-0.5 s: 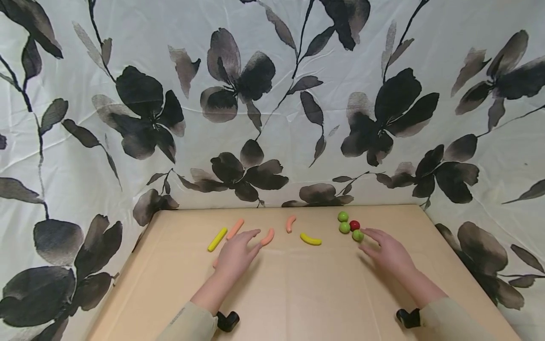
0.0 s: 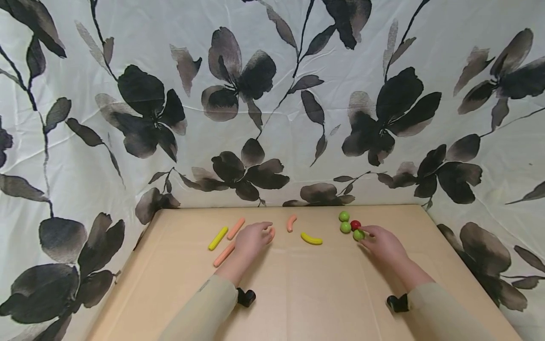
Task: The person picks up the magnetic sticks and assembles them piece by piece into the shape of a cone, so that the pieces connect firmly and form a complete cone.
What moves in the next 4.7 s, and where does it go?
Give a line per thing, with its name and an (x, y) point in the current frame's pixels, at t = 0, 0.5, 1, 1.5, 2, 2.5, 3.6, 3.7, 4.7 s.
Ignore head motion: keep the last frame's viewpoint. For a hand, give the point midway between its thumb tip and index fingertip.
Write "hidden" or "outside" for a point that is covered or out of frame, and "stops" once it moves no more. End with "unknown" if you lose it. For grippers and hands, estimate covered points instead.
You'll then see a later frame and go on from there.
pink curved magnetic stick: (271, 235) (271, 234) (271, 234) (272, 241) (282, 257) (286, 265) (273, 271) stops
green magnetic ball: (359, 235) (359, 235) (359, 235) (350, 239) (317, 247) (299, 251) (286, 260) stops
left hand: (270, 229) (271, 239) (270, 237) (273, 240) (283, 250) (286, 257) (277, 265) stops
right hand: (360, 236) (358, 237) (359, 239) (348, 242) (315, 249) (296, 255) (282, 264) (280, 264) (305, 229)

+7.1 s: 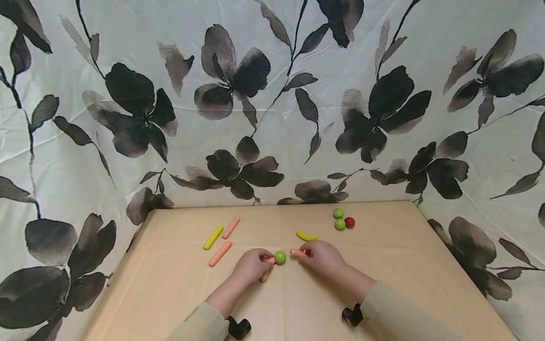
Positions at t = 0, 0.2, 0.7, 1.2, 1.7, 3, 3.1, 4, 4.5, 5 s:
pink curved magnetic stick: (267, 269) (267, 268) (267, 269) (269, 272) (268, 276) (280, 258) (281, 258) (281, 255) stops
green magnetic ball: (280, 257) (280, 257) (280, 257) (280, 257) (281, 259) (277, 274) stops
pink curved magnetic stick: (301, 254) (299, 255) (296, 255) (297, 257) (296, 257) (283, 296) (283, 295) (283, 291) stops
left hand: (272, 264) (271, 264) (272, 264) (280, 257) (285, 260) (280, 255) stops
right hand: (294, 257) (293, 258) (292, 259) (300, 265) (301, 264) (312, 240) (327, 234) (339, 225) stops

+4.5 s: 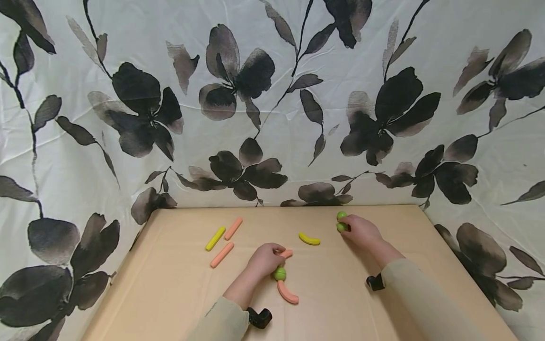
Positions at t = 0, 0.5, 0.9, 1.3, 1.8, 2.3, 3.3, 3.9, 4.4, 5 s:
pink curved magnetic stick: (284, 257) (283, 256) (282, 256) (282, 257) (282, 258) (283, 258) (280, 268) (279, 276) (277, 281) (275, 282)
green magnetic ball: (280, 274) (280, 274) (280, 274) (280, 274) (280, 274) (280, 274) (285, 285) (286, 295) stops
pink curved magnetic stick: (286, 295) (286, 295) (286, 295) (286, 295) (286, 295) (286, 295) (301, 299) (303, 308) stops
green magnetic ball: (341, 226) (341, 227) (327, 235) (309, 251) (300, 253) (297, 253) (289, 254) (285, 262) stops
yellow curved magnetic stick: (309, 241) (309, 241) (309, 241) (309, 241) (309, 241) (309, 241) (309, 241) (309, 241) (309, 241) (300, 255)
left hand: (285, 258) (284, 257) (283, 257) (283, 258) (282, 257) (283, 258) (280, 265) (280, 266) (277, 271) (277, 273)
right hand: (340, 228) (339, 227) (324, 237) (305, 253) (295, 256) (293, 254) (290, 254) (293, 254) (308, 245) (303, 256)

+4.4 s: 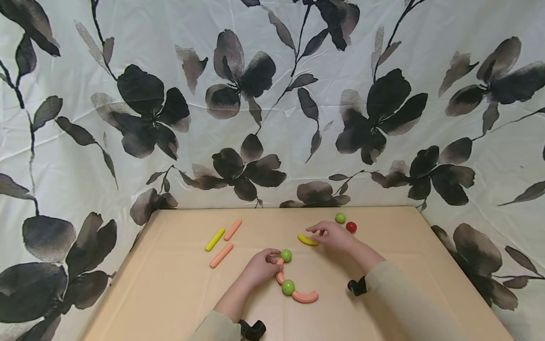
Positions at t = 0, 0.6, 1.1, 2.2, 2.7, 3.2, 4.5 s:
pink curved magnetic stick: (280, 271) (279, 272) (281, 269) (281, 267) (281, 268) (281, 268) (285, 283)
green magnetic ball: (288, 287) (288, 287) (288, 287) (288, 287) (288, 287) (288, 287) (302, 291)
pink curved magnetic stick: (306, 298) (306, 298) (306, 298) (306, 298) (306, 298) (306, 298) (319, 288)
yellow curved magnetic stick: (307, 241) (304, 243) (307, 243) (304, 243) (300, 244) (302, 244) (288, 248)
left hand: (280, 262) (280, 264) (282, 260) (282, 259) (282, 259) (287, 249) (284, 257)
right hand: (308, 237) (304, 247) (305, 238) (303, 249) (299, 250) (308, 250) (292, 249)

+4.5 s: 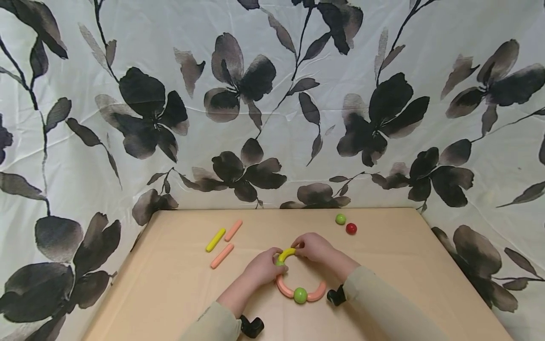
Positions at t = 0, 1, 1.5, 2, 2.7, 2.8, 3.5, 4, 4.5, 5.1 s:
green magnetic ball: (341, 220) (341, 220) (341, 220) (340, 219) (338, 217) (338, 216) (319, 231) (303, 249) stops
right hand: (292, 253) (336, 226) (347, 218) (340, 216) (337, 217) (336, 216) (316, 232) (299, 250) (298, 249) (310, 268)

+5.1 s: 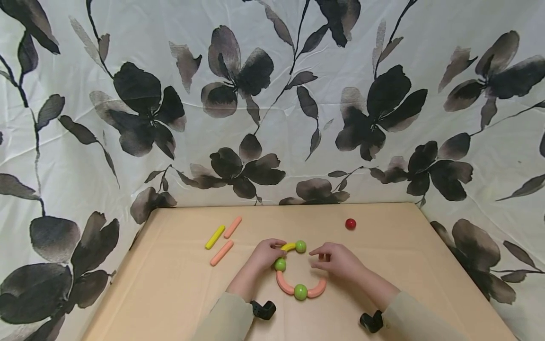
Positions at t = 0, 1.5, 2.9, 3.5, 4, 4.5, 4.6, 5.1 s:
pink curved magnetic stick: (284, 284) (288, 280) (289, 281) (291, 281) (291, 281) (299, 283) stops
green magnetic ball: (301, 292) (307, 281) (309, 280) (310, 278) (310, 278) (313, 271) stops
pink curved magnetic stick: (319, 289) (316, 269) (314, 264) (313, 262) (312, 261) (306, 256) stops
green magnetic ball: (280, 264) (280, 264) (280, 265) (281, 266) (281, 267) (282, 275) stops
yellow curved magnetic stick: (288, 247) (288, 248) (288, 248) (289, 249) (288, 249) (281, 255) stops
left hand: (285, 251) (285, 251) (285, 251) (286, 252) (284, 250) (280, 258) (280, 258) (255, 249)
right hand: (310, 263) (313, 272) (310, 262) (307, 259) (307, 260) (299, 253) stops

